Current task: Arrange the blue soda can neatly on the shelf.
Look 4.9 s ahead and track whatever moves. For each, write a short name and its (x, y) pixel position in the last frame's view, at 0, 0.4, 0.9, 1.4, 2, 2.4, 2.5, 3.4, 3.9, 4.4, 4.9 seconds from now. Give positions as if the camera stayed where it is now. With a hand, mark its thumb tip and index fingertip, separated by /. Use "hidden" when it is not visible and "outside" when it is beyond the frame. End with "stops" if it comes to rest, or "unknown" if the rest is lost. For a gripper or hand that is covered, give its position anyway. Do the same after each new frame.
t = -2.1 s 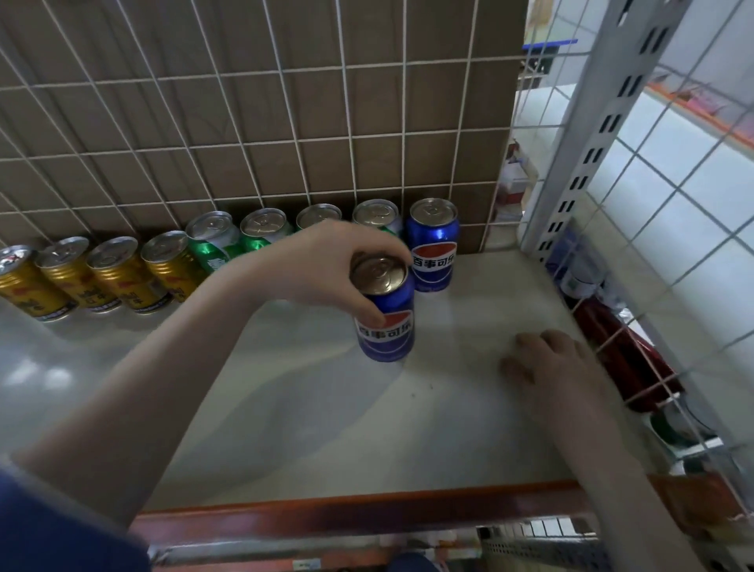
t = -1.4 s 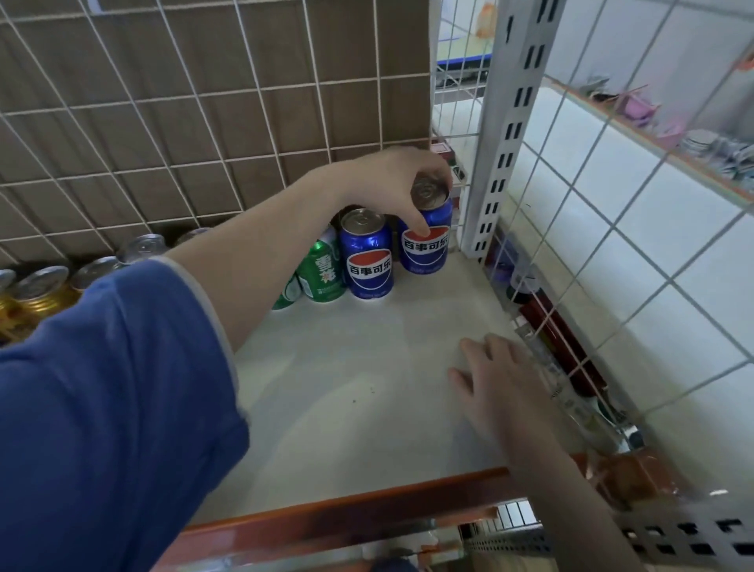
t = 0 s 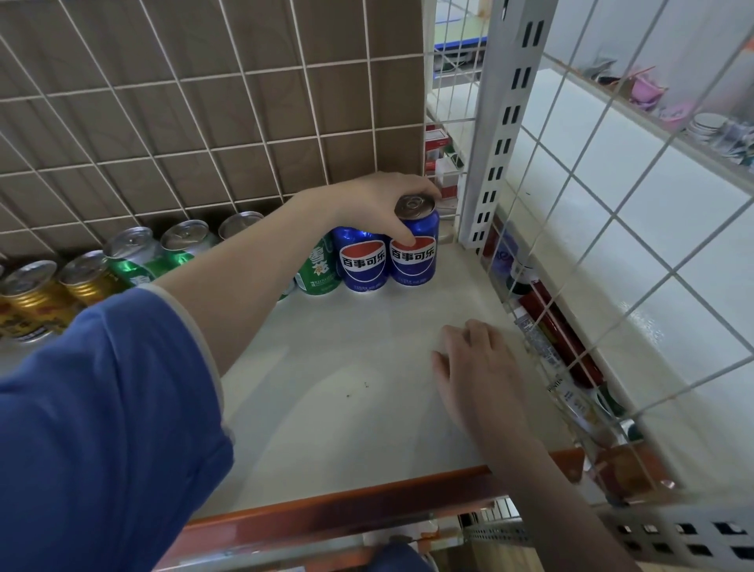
gold drink can: (9, 313) (9, 313) (9, 313) (9, 313) (9, 313) outside outside outside outside outside outside
gold drink can: (42, 298) (42, 298) (42, 298) (42, 298) (42, 298) (42, 298) (42, 298) (42, 298) (42, 298) (42, 298) (19, 310)
left hand: (417, 239)/(437, 194) (302, 258)/(295, 212) outside outside outside outside outside outside outside outside outside
right hand: (441, 369)/(453, 357) (385, 363)/(397, 333) (123, 435)/(151, 405) (19, 385)/(35, 357) outside outside outside outside outside outside (11, 315)/(9, 267)

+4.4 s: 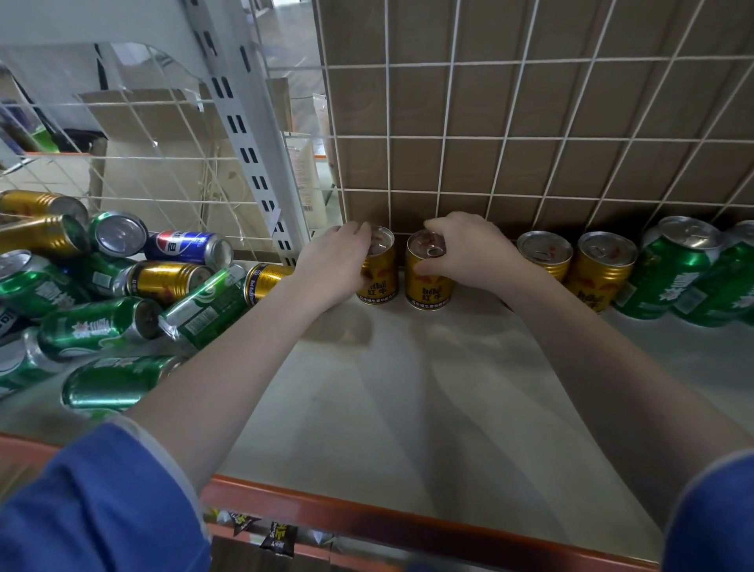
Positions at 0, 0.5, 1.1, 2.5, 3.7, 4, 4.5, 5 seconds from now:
gold drink can: (542, 259) (527, 277) (481, 274) (488, 273) stops
gold drink can: (600, 270) (600, 270) (600, 270) (563, 281) (559, 282) (569, 278) stops
green Sprite can: (722, 277) (722, 277) (722, 277) (722, 277) (722, 277) (722, 277) (722, 277) (738, 275)
left hand: (367, 276)/(366, 224) (383, 282)/(389, 218) (378, 298)/(376, 245) (488, 279)/(495, 229) (578, 287)/(581, 214) (632, 289)/(627, 210) (702, 279)/(681, 206) (684, 272)/(657, 224)
right hand: (410, 264)/(424, 230) (522, 280)/(502, 229) (463, 272)/(463, 225) (556, 285)/(554, 243) outside outside outside outside/(739, 231)

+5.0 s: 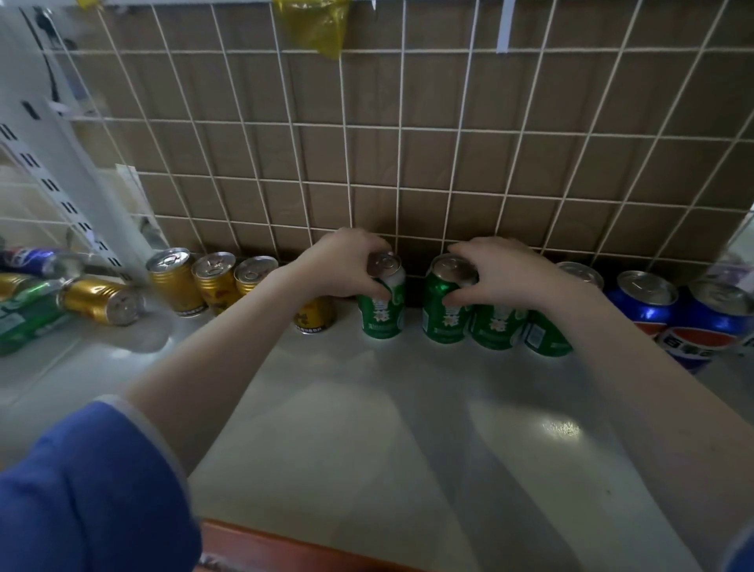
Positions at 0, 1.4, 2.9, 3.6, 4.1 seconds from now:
green Sprite can: (382, 296) (354, 295) (350, 287) stops
green Sprite can: (449, 300) (401, 301) (416, 298) stops
green Sprite can: (500, 316) (500, 316) (506, 307) (461, 307) (461, 305)
green Sprite can: (558, 313) (558, 313) (565, 311) (556, 316) (527, 315)
left hand: (390, 295)/(388, 254) (339, 295)/(363, 243) (515, 308)/(519, 259) (478, 303)/(461, 270) (471, 311)/(459, 269)
right hand: (438, 301)/(448, 263) (376, 293)/(400, 264) (567, 307)/(570, 284) (549, 313)/(552, 265) (517, 307)/(533, 266)

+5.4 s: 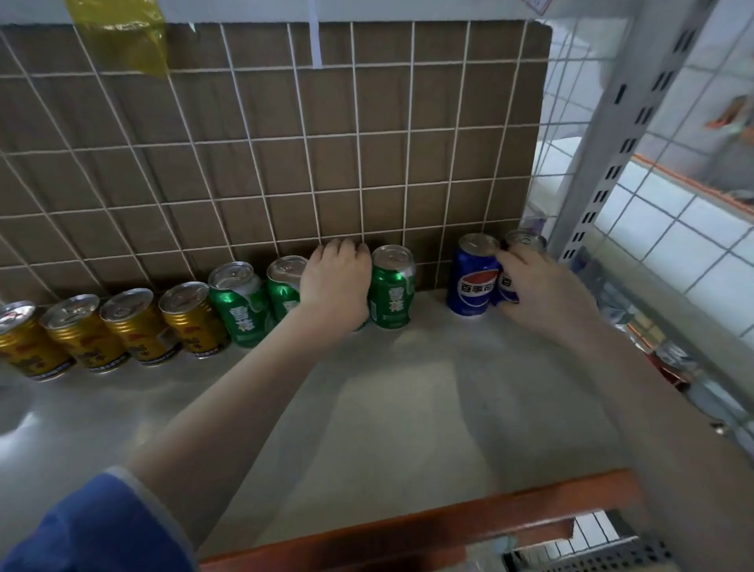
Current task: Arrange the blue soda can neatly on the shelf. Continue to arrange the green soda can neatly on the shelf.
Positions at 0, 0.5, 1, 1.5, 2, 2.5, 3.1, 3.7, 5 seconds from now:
blue Pepsi can: (516, 267) (516, 267) (522, 269) (518, 271) (512, 272) (487, 276) (485, 276) (482, 281) (488, 273)
blue Pepsi can: (474, 275) (474, 275) (477, 276) (468, 276) (443, 280) stops
left hand: (363, 296)/(360, 243) (451, 285)/(436, 217) (483, 276)/(475, 228) (474, 274)/(458, 241) (449, 276)/(434, 241) (444, 280)/(436, 242) (440, 283)/(437, 242) (451, 272)/(437, 233) (196, 448)/(118, 408)
right hand: (497, 301)/(493, 247) (559, 275)/(556, 229) (543, 269)/(528, 233) (520, 268)/(508, 222) (509, 270)/(501, 235) (487, 275)/(479, 245) (490, 274)/(475, 241) (486, 264)/(474, 238) (307, 396)/(312, 332)

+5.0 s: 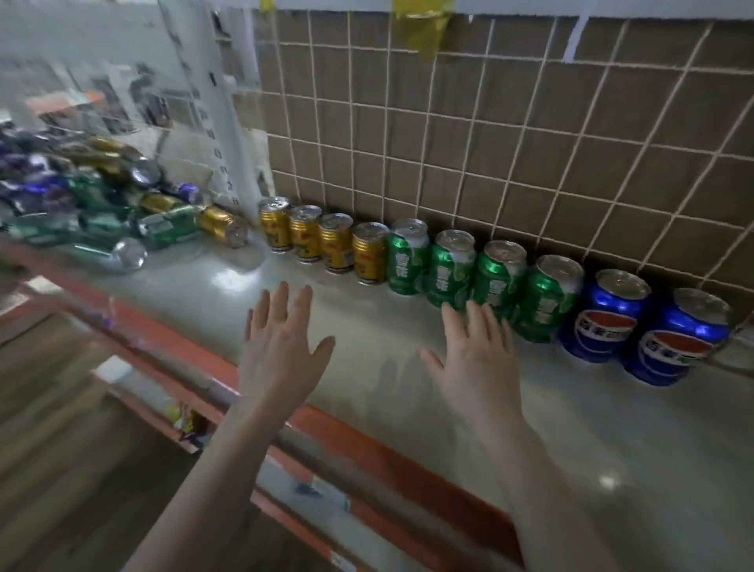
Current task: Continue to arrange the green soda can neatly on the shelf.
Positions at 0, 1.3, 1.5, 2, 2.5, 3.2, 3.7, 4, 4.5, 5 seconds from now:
green Sprite can: (45, 228) (45, 228) (48, 225) (61, 227) (47, 221) (23, 222) (100, 248) (190, 277) (293, 283) (330, 292)
green Sprite can: (106, 251) (106, 251) (108, 252) (110, 253) (86, 239) (67, 241) (158, 278) (268, 325) (379, 333) (426, 327)
left hand: (332, 330)/(305, 278) (33, 244)/(34, 215) (42, 240)/(47, 210) (47, 241)/(53, 210) (33, 233)/(37, 206) (11, 212)/(49, 190) (100, 240)/(122, 206) (193, 272)/(217, 234) (304, 283)/(327, 244) (340, 292)/(355, 247)
right hand: (419, 341)/(447, 296) (100, 259)/(126, 225) (108, 268)/(130, 232) (102, 275)/(127, 245) (79, 248)/(108, 223) (65, 227)/(95, 200) (153, 261)/(192, 231) (260, 310)/(306, 275) (368, 318)/(420, 286) (405, 317)/(453, 265)

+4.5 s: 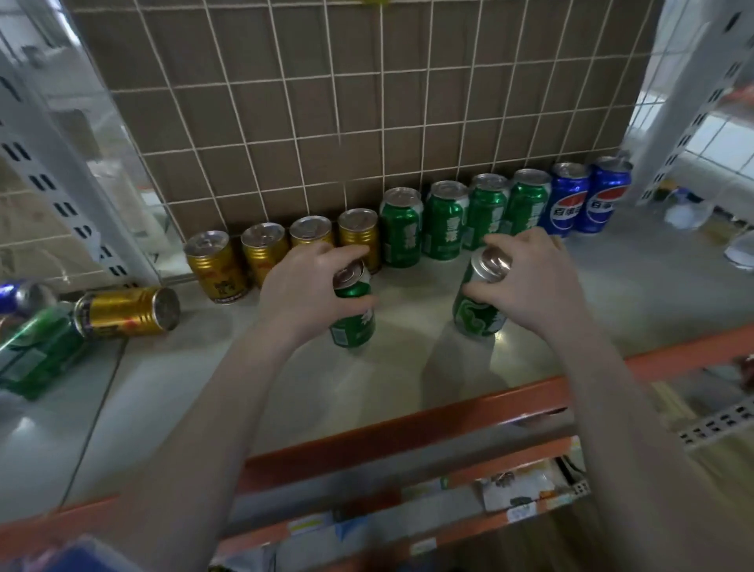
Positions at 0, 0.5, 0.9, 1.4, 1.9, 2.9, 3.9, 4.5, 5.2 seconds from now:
green Sprite can: (350, 304) (391, 289) (390, 286) (384, 287) (383, 288) (383, 287) (396, 290) (495, 280) (505, 264)
green Sprite can: (482, 292) (499, 268) (499, 267) (490, 267) (476, 261) (432, 242) (423, 244) stops
left hand: (373, 294)/(365, 243) (404, 284)/(382, 235) (408, 288)/(353, 222) (407, 298)/(365, 252) (407, 300)/(365, 253) (407, 299)/(366, 252) (424, 300)/(380, 251) (515, 291)/(473, 241) (519, 266)/(489, 225)
right hand: (466, 285)/(486, 233) (479, 270)/(487, 206) (486, 304)/(494, 255) (495, 283)/(490, 236) (482, 272)/(451, 224) (422, 234)/(423, 218) (460, 241)/(452, 217) (550, 295)/(529, 273) (535, 277)/(535, 277)

